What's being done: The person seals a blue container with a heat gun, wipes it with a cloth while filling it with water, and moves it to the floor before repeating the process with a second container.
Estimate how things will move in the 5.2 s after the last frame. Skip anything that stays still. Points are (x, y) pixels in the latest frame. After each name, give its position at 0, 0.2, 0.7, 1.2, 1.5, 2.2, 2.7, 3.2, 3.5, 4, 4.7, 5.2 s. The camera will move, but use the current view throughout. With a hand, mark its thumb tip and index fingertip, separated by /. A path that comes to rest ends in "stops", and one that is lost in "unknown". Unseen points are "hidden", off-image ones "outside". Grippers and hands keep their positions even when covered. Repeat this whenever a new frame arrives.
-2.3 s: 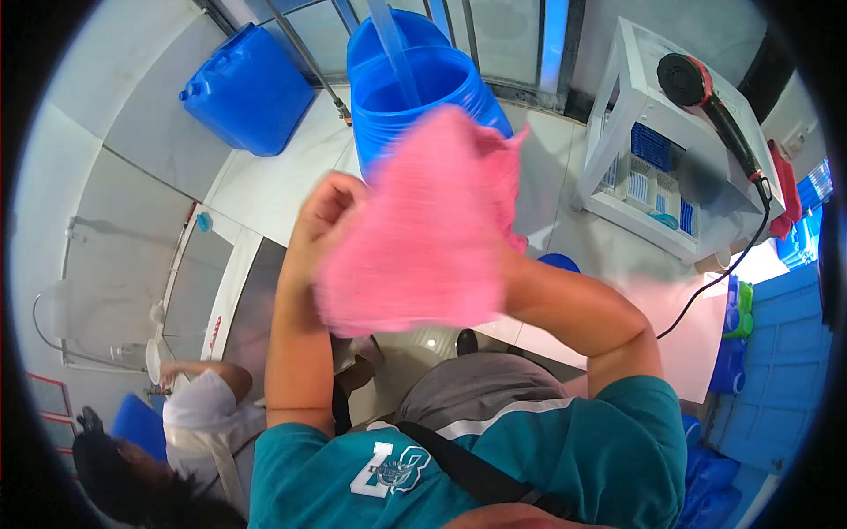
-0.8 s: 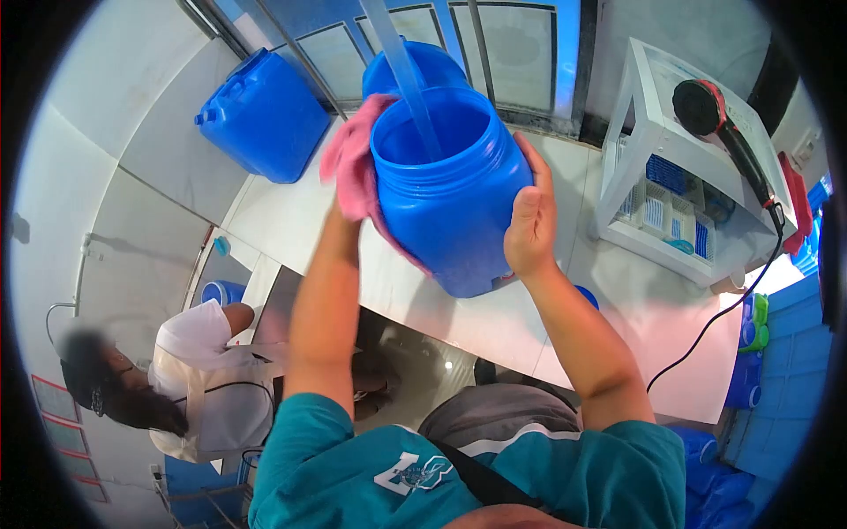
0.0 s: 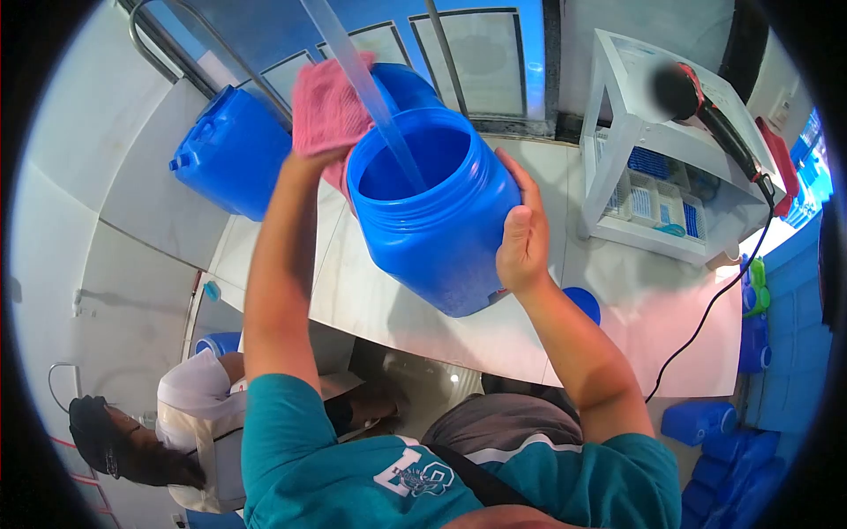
pink cloth: (331, 108) (339, 78) (361, 92) (340, 132) (361, 198) (423, 368) (574, 240) (495, 124) (536, 241) (517, 188) (501, 235) (456, 90)
left hand: (373, 118)/(362, 76) (375, 89)/(392, 59) (362, 65)/(378, 73) (322, 131)/(347, 94) (371, 154)/(381, 137) (487, 372)/(486, 337) (422, 258)/(306, 176) (410, 225)/(343, 151) (408, 227)/(345, 157) (399, 218)/(352, 152) (390, 265)/(349, 174) (431, 238)/(345, 178)
right hand: (522, 209)/(507, 158) (523, 211)/(509, 159) (518, 217)/(509, 160) (517, 216)/(509, 162) (513, 217)/(511, 163) (499, 354)/(495, 303) (562, 224)/(548, 174) (449, 107)/(429, 99) (512, 201)/(498, 168) (480, 162)/(464, 148) (469, 270)/(490, 216) (395, 90)/(382, 65)

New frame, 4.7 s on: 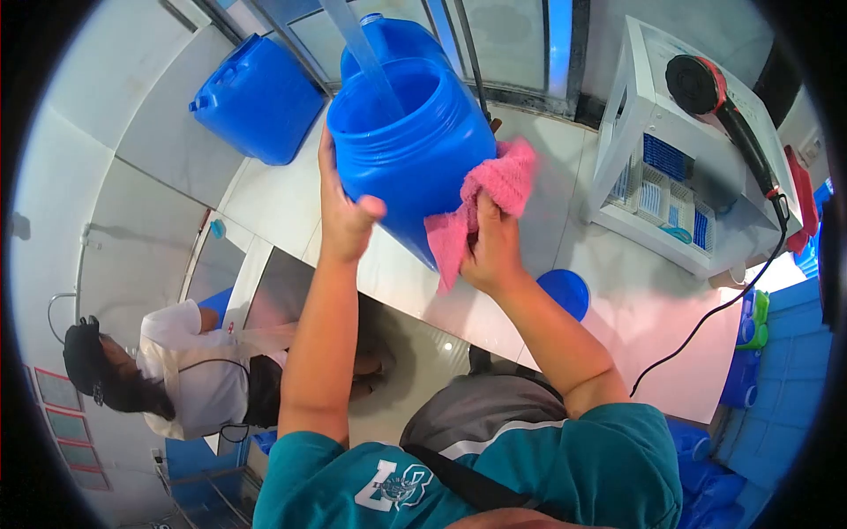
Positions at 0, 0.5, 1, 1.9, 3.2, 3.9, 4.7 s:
pink cloth: (483, 196) (463, 52) (528, 208) (488, 225) (372, 200) (390, 204) (362, 205)
left hand: (352, 203)/(341, 120) (400, 184)/(337, 124) (401, 184)/(341, 124) (391, 205)/(342, 143) (395, 304)/(349, 241) (379, 174)/(367, 166) (336, 127)/(344, 108)
right hand: (448, 227)/(471, 174) (401, 47)/(392, 22) (495, 193)/(494, 171) (460, 244)/(491, 200) (376, 264)/(355, 247) (491, 167)/(493, 141) (432, 180)/(485, 107)

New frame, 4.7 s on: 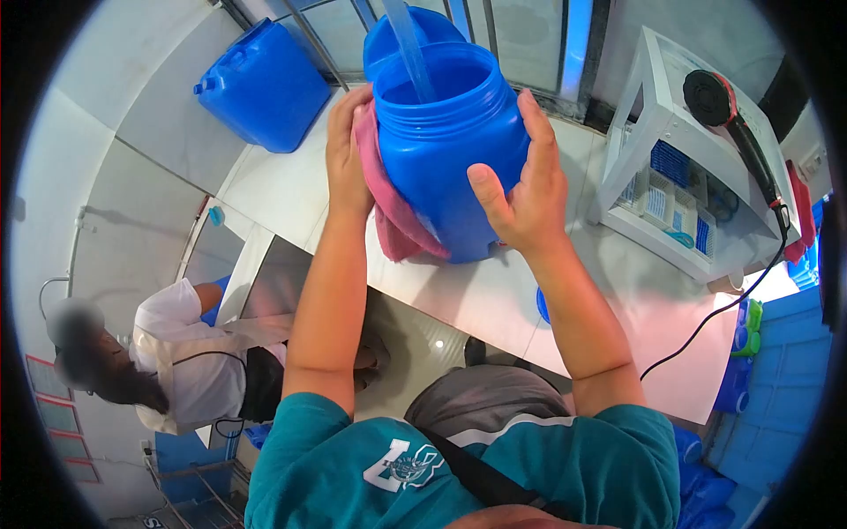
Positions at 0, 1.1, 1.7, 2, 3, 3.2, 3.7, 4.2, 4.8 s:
pink cloth: (386, 192) (539, 177) (512, 110) (520, 196) (503, 194) (494, 131) (510, 151) (488, 229) (541, 193)
left hand: (365, 110)/(373, 91) (467, 166)/(364, 78) (346, 105)/(378, 67) (340, 99)/(381, 75) (331, 98)/(368, 80) (333, 99)/(368, 84) (329, 100)/(362, 87) (319, 105)/(346, 89) (322, 105)/(354, 89)
right hand: (469, 169)/(526, 102) (509, 159)/(523, 124) (483, 64)/(472, 88) (486, 209)/(492, 170) (463, 244)/(466, 211) (460, 140)/(469, 114) (476, 183)/(469, 173) (460, 261)/(447, 240) (523, 173)/(528, 152)

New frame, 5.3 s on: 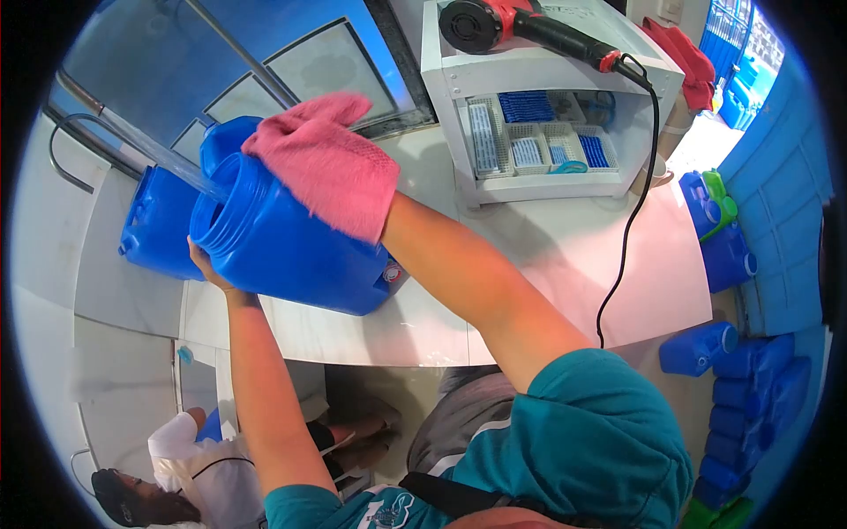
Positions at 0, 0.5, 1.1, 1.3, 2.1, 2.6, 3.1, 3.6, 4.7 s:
pink cloth: (331, 161) (325, 177) (206, 131) (229, 134) (305, 298) (243, 283) (245, 295) (224, 245) (251, 128)
left hand: (192, 239)/(209, 214) (188, 244)/(208, 218) (188, 240)/(212, 203) (190, 238)/(214, 204) (179, 247)/(195, 212) (199, 344)/(213, 281) (209, 225)/(223, 202) (204, 195)/(212, 181) (265, 117)/(259, 124)
right hand: (276, 147)/(271, 146) (258, 146)/(251, 146) (179, 158)/(184, 157) (207, 160)/(206, 154) (292, 332)/(298, 328) (248, 332)/(251, 330) (299, 225)/(306, 174) (298, 247)/(317, 172) (304, 244)/(321, 172)

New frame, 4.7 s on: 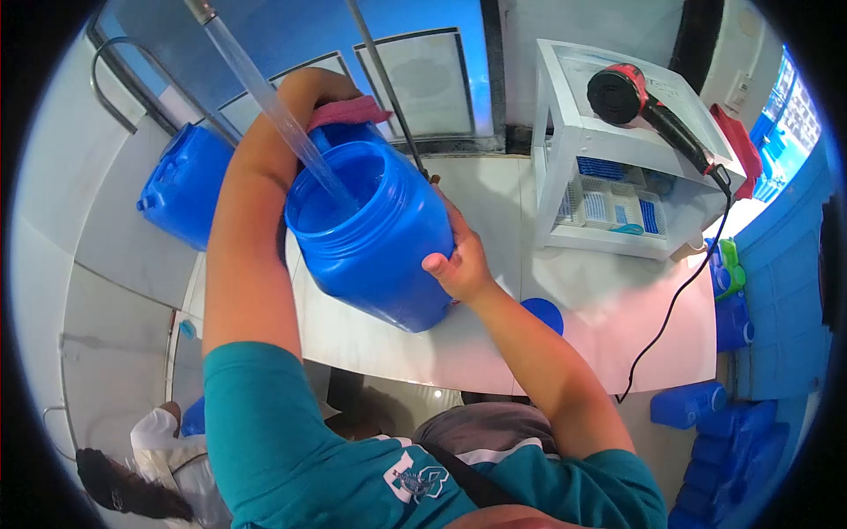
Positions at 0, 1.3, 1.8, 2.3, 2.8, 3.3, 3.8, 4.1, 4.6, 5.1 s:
pink cloth: (347, 114) (280, 197) (365, 317) (295, 268) (377, 344) (501, 311) (451, 207) (410, 180) (425, 191) (454, 196)
red valve handle: (435, 179) (435, 179) (435, 179) (439, 181) (441, 182) (448, 198) stops
left hand: (369, 108)/(354, 111) (275, 149)/(287, 137) (355, 260)/(355, 241) (294, 216)/(284, 186) (378, 314)/(371, 273) (510, 373)/(529, 317) (277, 229)/(276, 179) (267, 233)/(273, 181) stops
right hand: (427, 265)/(436, 188) (431, 263)/(436, 194) (434, 262)/(437, 193) (442, 168)/(435, 157) (441, 191)/(443, 178) (503, 289)/(486, 281) (397, 243)/(392, 215) (378, 163)/(373, 188) (400, 182)/(388, 148) (411, 175)/(399, 177)

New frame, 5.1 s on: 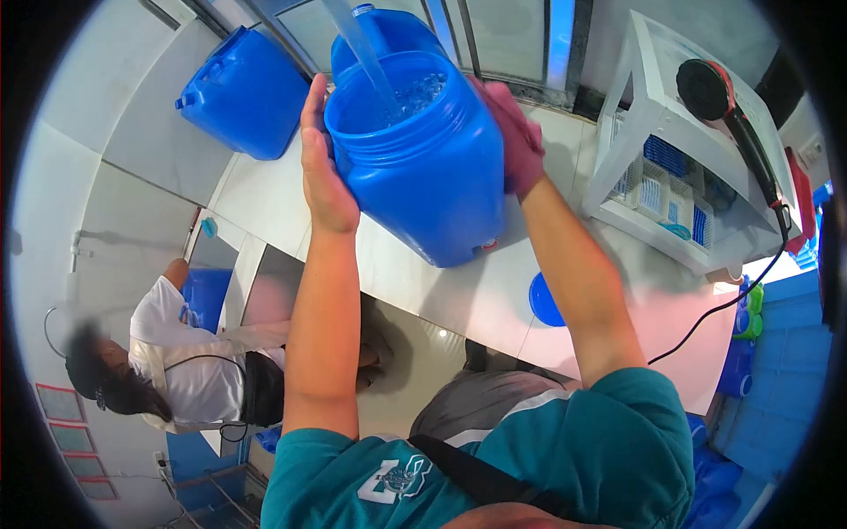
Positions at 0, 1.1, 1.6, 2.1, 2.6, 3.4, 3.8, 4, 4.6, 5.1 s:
pink cloth: (513, 135) (424, 260) (450, 277) (402, 256) (473, 333) (792, 174) (793, 183) (782, 175) (784, 173) (790, 185)
round blue lid: (562, 298) (562, 298) (562, 298) (562, 298) (562, 298) (576, 312) (566, 315) (554, 319) (521, 330) (477, 333)
red valve handle: (507, 135) (507, 135) (507, 135) (502, 110) (511, 142) stops
left hand: (296, 126)/(319, 81) (453, 322)/(414, 258) (452, 292)/(406, 244) (347, 198)/(337, 168) (448, 336)/(441, 290) (558, 342)/(586, 282) (552, 346)/(570, 284) (542, 349)/(556, 283) (515, 360)/(518, 294) (479, 365)/(476, 296)
right hand: (472, 102)/(458, 102) (383, 292)/(366, 251) (401, 338)/(381, 310) (506, 129)/(503, 115) (532, 223)/(520, 196) (799, 154)/(793, 129) unknown

